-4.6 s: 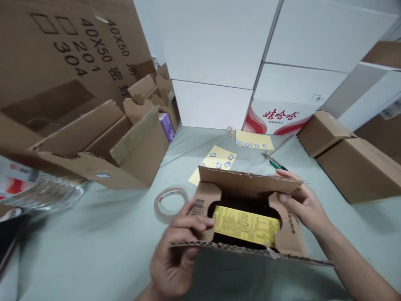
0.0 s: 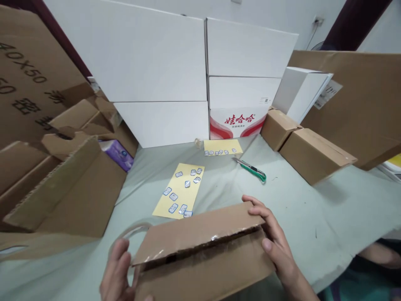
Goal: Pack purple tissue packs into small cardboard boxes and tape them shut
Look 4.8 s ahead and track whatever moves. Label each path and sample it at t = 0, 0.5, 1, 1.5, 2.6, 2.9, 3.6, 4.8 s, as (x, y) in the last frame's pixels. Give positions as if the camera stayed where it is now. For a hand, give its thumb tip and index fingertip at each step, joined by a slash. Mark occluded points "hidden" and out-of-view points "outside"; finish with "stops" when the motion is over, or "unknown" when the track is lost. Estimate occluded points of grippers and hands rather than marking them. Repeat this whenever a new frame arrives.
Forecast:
small cardboard box: (202, 255) (216, 255) (226, 248) (235, 238) (221, 289) (221, 289) (221, 289) (221, 263)
roll of clear tape: (133, 241) (133, 241) (131, 252) (155, 236) (180, 228) (203, 222) (201, 196) (187, 238)
right hand: (263, 239)/(249, 212) (260, 245)/(247, 218) (262, 268)/(250, 217) (263, 257)/(252, 213) (216, 230)/(208, 247) (231, 206)/(230, 216) (237, 212)/(238, 227) (252, 240)/(236, 251)

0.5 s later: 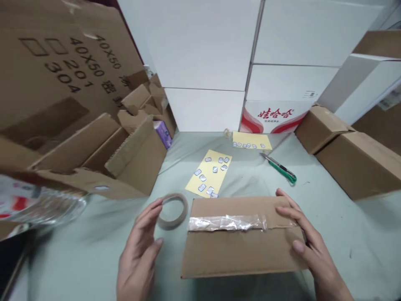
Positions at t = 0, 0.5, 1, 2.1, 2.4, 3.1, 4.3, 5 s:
small cardboard box: (243, 236) (250, 234) (259, 228) (267, 261) (267, 261) (267, 261) (252, 243) (250, 243)
roll of clear tape: (171, 211) (169, 213) (203, 203) (220, 203) (242, 203) (247, 179) (225, 213) (231, 217)
left hand: (160, 235)/(166, 210) (167, 224)/(172, 223) (208, 235)/(215, 217) (229, 227)/(242, 218) (223, 229)/(234, 224) (228, 213)/(233, 188) (203, 217)/(209, 193) (206, 221)/(224, 191)
right hand: (291, 240)/(276, 213) (286, 263)/(278, 212) (287, 254)/(280, 209) (259, 212)/(251, 224) (272, 195)/(271, 203) (286, 199)/(294, 213) (286, 232)/(267, 238) (280, 238)/(261, 237)

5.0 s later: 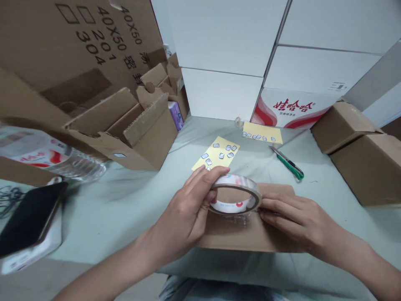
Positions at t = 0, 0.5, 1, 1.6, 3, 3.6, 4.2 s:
small cardboard box: (247, 224) (243, 219) (242, 218) (251, 219) (251, 218) (251, 218) (249, 215)
roll of clear tape: (233, 195) (219, 193) (213, 188) (213, 192) (202, 185) (171, 201) (161, 197)
green utility knife: (288, 164) (288, 164) (288, 164) (288, 164) (245, 253) (264, 175) (272, 178)
left hand: (209, 194)/(229, 171) (201, 186)/(219, 160) (201, 184)/(210, 173) (197, 196)/(206, 178) (172, 184)/(184, 185) (171, 186)/(169, 193) (211, 250)/(218, 206)
right hand: (278, 223)/(260, 220) (257, 256)/(246, 211) (249, 264)/(236, 206) (294, 251)/(276, 216) (265, 270)/(248, 223) (276, 185)/(276, 177) unknown

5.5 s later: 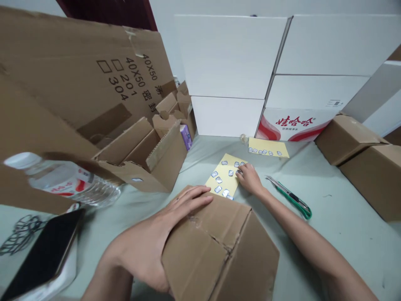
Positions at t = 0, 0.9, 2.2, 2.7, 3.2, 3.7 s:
small cardboard box: (219, 251) (213, 253) outside hidden hidden outside
small white label sticker: (239, 171) (277, 238) hidden hidden hidden hidden
left hand: outside/(211, 202) (162, 270)/(200, 186) outside/(238, 215) unknown
right hand: (234, 173)/(236, 168) (274, 217)/(276, 223) outside/(297, 234) unknown

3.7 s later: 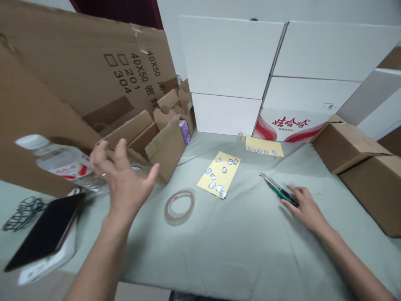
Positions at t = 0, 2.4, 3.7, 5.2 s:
green utility knife: (281, 191) hidden (283, 161) (283, 161)
small cardboard box: (147, 146) (147, 146) (219, 195) (248, 199)
purple tissue pack: (185, 132) (269, 172) (217, 196) (252, 208)
left hand: (160, 166)/(125, 140) (185, 184)/(196, 125) (185, 210)/(183, 207) (237, 221)/(244, 201)
right hand: (288, 197)/(289, 187) (279, 205)/(291, 133) (271, 237)/(273, 196) (280, 243)/(271, 249)

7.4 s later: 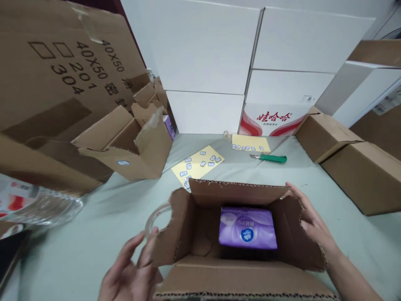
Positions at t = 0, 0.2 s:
right hand: (297, 215)/(288, 184) (278, 217)/(280, 187)

